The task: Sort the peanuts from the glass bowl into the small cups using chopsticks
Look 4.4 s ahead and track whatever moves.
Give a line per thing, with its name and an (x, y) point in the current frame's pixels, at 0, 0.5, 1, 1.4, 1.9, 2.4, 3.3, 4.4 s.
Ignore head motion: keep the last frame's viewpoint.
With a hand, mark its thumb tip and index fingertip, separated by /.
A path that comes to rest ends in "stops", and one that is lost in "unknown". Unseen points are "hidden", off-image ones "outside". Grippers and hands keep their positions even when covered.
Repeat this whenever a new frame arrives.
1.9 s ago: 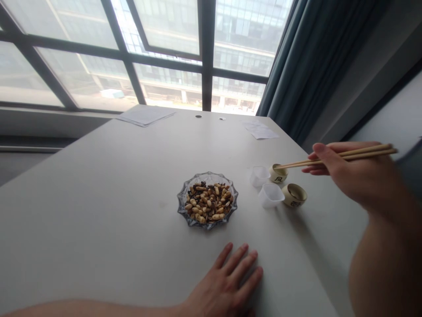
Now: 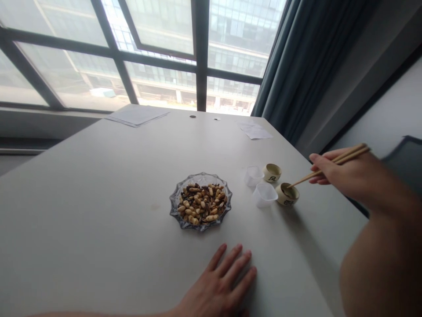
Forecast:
pair of wooden chopsticks: hidden (315, 168) (313, 167) (311, 168) (244, 180) (223, 187) (329, 167) (237, 185)
left hand: (248, 307)/(254, 272) (247, 308)/(254, 272) (249, 310)/(255, 273) (250, 310)/(255, 273) (253, 313)/(255, 273) (248, 296)/(254, 274) (250, 310)/(255, 273) (252, 314)/(255, 273)

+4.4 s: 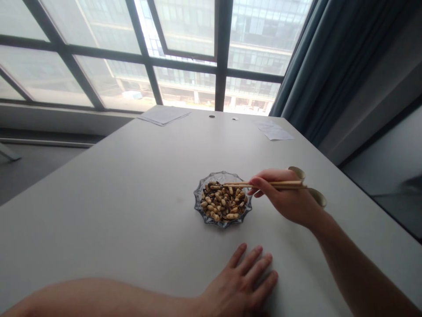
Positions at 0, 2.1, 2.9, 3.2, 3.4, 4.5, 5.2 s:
pair of wooden chopsticks: (264, 185) hidden (249, 191) (335, 175) (288, 187) (353, 179) (261, 191)

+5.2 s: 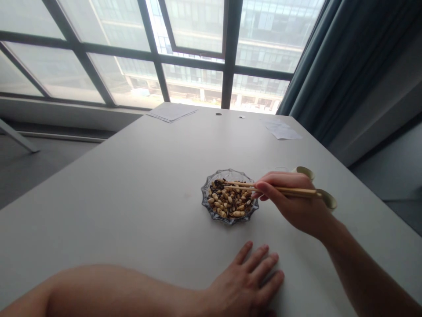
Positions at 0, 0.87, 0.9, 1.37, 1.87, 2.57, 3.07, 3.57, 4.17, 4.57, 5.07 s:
pair of wooden chopsticks: (272, 189) (282, 182) (291, 180) (399, 180) (393, 165) (262, 193) (258, 193) (292, 185) (261, 192) (319, 180) (366, 182)
left hand: (282, 314)/(282, 274) (282, 314)/(281, 274) (282, 314)/(281, 274) (276, 311)/(282, 276) (276, 311)/(282, 275) (282, 315)/(282, 275) (282, 315)/(282, 275) (281, 314)/(282, 275) (281, 311)/(282, 274) (280, 313)/(281, 274) (275, 308)/(282, 275)
right hand: (257, 187)/(255, 198) (268, 170)/(264, 178) (274, 167)/(270, 175) (360, 168)/(365, 179) (348, 151)/(345, 160) (249, 192)/(248, 201) (248, 190)/(246, 200) (274, 178)/(271, 189) (248, 186)/(247, 198) (293, 168)/(290, 176) (342, 172)/(344, 181)

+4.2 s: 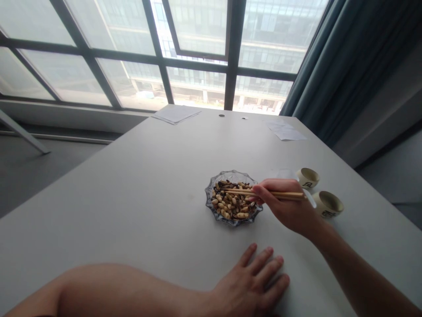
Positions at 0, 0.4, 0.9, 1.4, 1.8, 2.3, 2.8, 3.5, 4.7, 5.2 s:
pair of wooden chopsticks: (266, 194) (326, 182) (375, 184) (362, 182) (367, 184) (377, 192) (360, 223) (368, 233) (342, 218) (347, 222)
small translucent plastic cup: (309, 199) (309, 199) (309, 199) (310, 199) (305, 202) (301, 208) stops
left hand: (287, 316)/(287, 278) outside/(287, 278) (281, 312)/(287, 278) (276, 310)/(288, 279) (263, 302)/(287, 279) (259, 303)/(288, 279) (258, 300)/(290, 279) (257, 297)/(289, 279) (253, 298)/(288, 277) (253, 298)/(287, 277)
right hand: (252, 188)/(252, 200) (299, 170)/(296, 178) (349, 174)/(351, 183) (335, 173)/(337, 185) (335, 174)/(338, 190) (343, 175)/(339, 188) (358, 211)/(339, 209) (363, 225)/(345, 221) (339, 210)/(328, 212) (343, 212)/(332, 216)

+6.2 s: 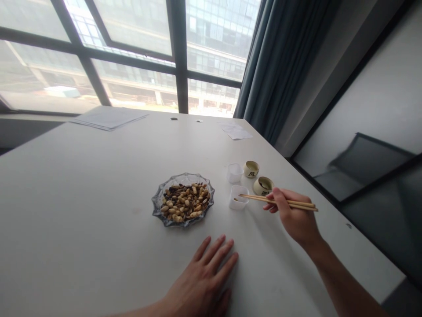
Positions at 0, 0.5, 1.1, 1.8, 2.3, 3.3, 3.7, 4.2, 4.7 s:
pair of wooden chopsticks: (278, 202) (271, 189) (224, 202) (195, 199) (198, 198) (263, 174) (291, 165) (257, 176) (251, 175)
left hand: (214, 291)/(239, 259) (216, 291)/(239, 259) (235, 297)/(238, 260) (236, 289)/(237, 259) (230, 279)/(237, 261) (231, 294)/(238, 261) stops
right hand: (272, 190)/(267, 200) (265, 175)/(263, 189) (213, 192)/(209, 206) (184, 199)/(185, 208) (188, 195)/(186, 204) unknown

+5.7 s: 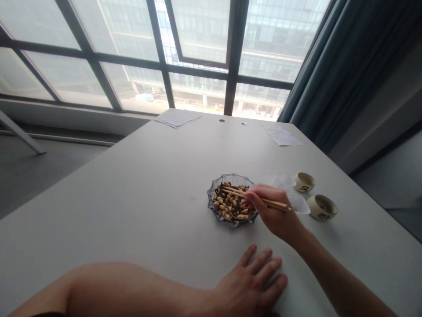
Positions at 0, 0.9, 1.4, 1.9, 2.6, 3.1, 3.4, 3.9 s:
pair of wooden chopsticks: (257, 197) (262, 195) (368, 187) outside (332, 193) (321, 191) stops
left hand: (286, 316)/(286, 278) outside/(286, 278) (284, 316)/(285, 278) (277, 309)/(287, 278) (269, 306)/(285, 279) (273, 306)/(286, 279) (266, 302)/(285, 279) (274, 305)/(285, 277)
right hand: (247, 193)/(244, 203) (253, 186)/(248, 194) (347, 163)/(337, 173) (367, 176)/(366, 187) (313, 186)/(319, 202) (306, 184)/(314, 200) (305, 182)/(309, 196) (303, 180)/(311, 195)

